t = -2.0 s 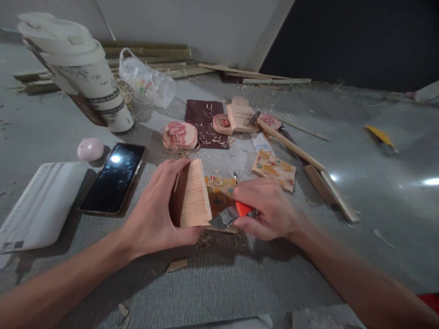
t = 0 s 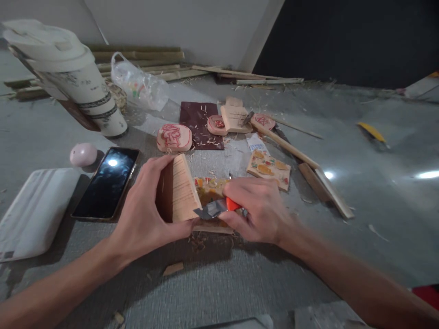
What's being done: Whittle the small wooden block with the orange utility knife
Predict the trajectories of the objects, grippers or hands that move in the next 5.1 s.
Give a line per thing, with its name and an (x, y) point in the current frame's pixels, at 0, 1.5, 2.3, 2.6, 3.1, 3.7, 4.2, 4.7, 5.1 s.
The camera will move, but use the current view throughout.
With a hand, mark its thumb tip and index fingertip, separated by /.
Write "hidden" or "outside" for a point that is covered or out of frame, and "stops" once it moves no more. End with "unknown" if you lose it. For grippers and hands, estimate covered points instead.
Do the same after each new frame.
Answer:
right hand: (216, 213)/(236, 213) (216, 218)/(230, 210) (223, 222)/(232, 214) (223, 224)/(235, 216) (223, 223)/(232, 216) (220, 221)/(228, 211) (216, 224)/(229, 217) (219, 217)/(231, 210) (220, 217)/(233, 212)

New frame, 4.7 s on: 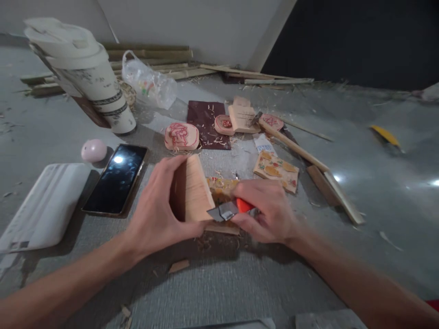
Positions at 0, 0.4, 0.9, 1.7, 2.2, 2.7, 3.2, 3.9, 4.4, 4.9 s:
orange utility knife: (241, 206) (241, 207) (240, 210) (235, 207) (235, 205) (238, 208) (238, 206) (249, 196) (242, 203) (240, 203)
left hand: (201, 212)/(194, 161) (198, 207)/(186, 154) (197, 214)/(193, 159) (199, 210)/(185, 159) (199, 207)/(184, 160) (202, 216)/(192, 166) (200, 212)/(192, 162) (200, 216)/(195, 164) (200, 210)/(192, 161) (197, 211)/(191, 161)
right hand: (228, 217)/(239, 210) (228, 217)/(241, 213) (228, 222)/(238, 214) (222, 213)/(237, 216) (222, 211)/(239, 216) (223, 216)/(239, 216) (222, 214)/(239, 213) (235, 204)/(245, 206) (229, 212)/(244, 211) (227, 212)/(242, 211)

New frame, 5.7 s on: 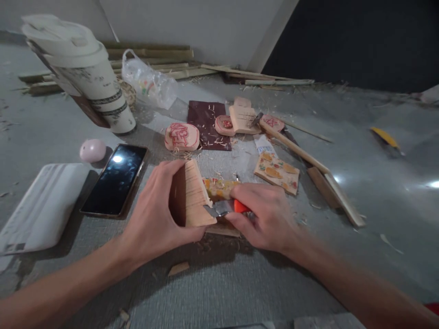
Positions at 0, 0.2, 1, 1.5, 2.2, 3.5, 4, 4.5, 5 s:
small wooden block: (197, 195) (202, 204) (201, 208) (196, 199) (196, 196) (198, 192) (199, 193) (200, 197) (220, 225)
orange utility knife: (239, 207) (239, 208) (255, 187) (244, 209) (239, 213) (240, 206) (238, 207) (236, 207) (261, 175)
left hand: (198, 214)/(190, 167) (203, 225)/(196, 174) (203, 231)/(201, 172) (206, 227)/(195, 165) (201, 222)/(197, 168) (206, 221)/(200, 163) (208, 222)/(201, 166) (207, 225)/(203, 173) (216, 250)/(219, 190)
right hand: (224, 212)/(241, 216) (224, 216)/(238, 214) (239, 193)/(249, 195) (232, 221)/(242, 212) (227, 227)/(241, 218) (226, 215)/(243, 216) (224, 217)/(241, 214) (221, 214)/(243, 217) (245, 178)/(255, 185)

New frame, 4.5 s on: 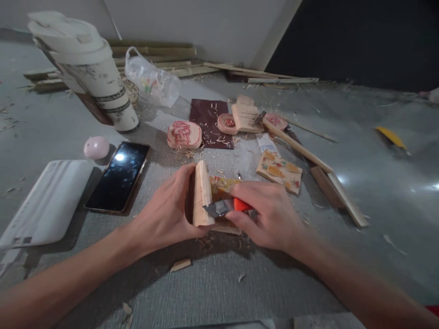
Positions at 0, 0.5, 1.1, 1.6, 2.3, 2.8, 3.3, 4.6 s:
small wooden block: (202, 195) (222, 222) (204, 196) (207, 205) (199, 190) (201, 196) (203, 204) (200, 210)
orange utility knife: (239, 205) (264, 173) (246, 203) (252, 206) (256, 188) (252, 194) (243, 197) (233, 199)
left hand: (209, 222)/(205, 170) (218, 247)/(222, 188) (208, 221)/(204, 170) (210, 227)/(206, 168) (205, 213)/(198, 161) (205, 217)/(202, 166) (210, 234)/(212, 174) (225, 198)/(218, 189)
right hand: (224, 211)/(245, 215) (248, 175)/(258, 184) (232, 210)/(246, 209) (234, 219)/(250, 210) (243, 195)/(252, 195) (238, 202)/(248, 198) (239, 201)/(234, 196) (236, 202)/(225, 188)

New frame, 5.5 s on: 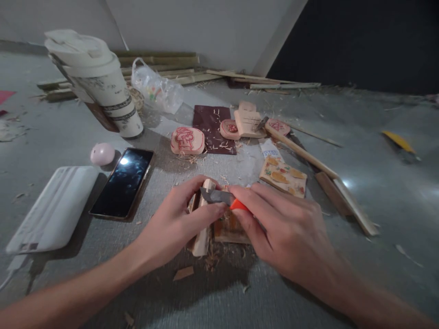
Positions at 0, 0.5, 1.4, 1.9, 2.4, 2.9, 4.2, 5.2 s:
small wooden block: (204, 218) (204, 218) (204, 220) (204, 221) (204, 220) (205, 230) (186, 229) (186, 229)
orange utility knife: (237, 204) (234, 201) (240, 199) (237, 203) (232, 203) (252, 173) (242, 188) (243, 188)
left hand: (227, 201)/(226, 199) (225, 197)/(224, 195) (226, 200)/(220, 202) (228, 198)/(227, 196) (225, 193)/(223, 198) (224, 200)/(222, 202) (194, 180)/(204, 213) (194, 180)/(205, 213)
right hand: (239, 208)/(230, 195) (237, 207)/(229, 193) (240, 203)/(228, 194) (238, 206)/(226, 198) (234, 206)/(226, 195) (253, 182)/(245, 173) (234, 190)/(236, 192) (234, 189)/(235, 191)

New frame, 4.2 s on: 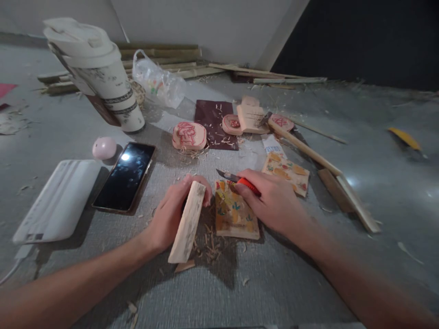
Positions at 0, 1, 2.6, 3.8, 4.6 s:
small wooden block: (187, 222) (188, 222) (194, 183) (215, 194) (206, 191)
orange utility knife: (244, 184) (244, 183) (252, 176) (254, 202) (244, 224)
left hand: (196, 174)/(206, 207) (196, 174)/(207, 207) (190, 176)/(187, 166) (210, 213)/(209, 192) (220, 212)/(208, 172)
right hand: (235, 185)/(238, 188) (236, 184)/(237, 187) (245, 178)/(243, 178) (242, 200)/(225, 177) (227, 220)/(224, 220)

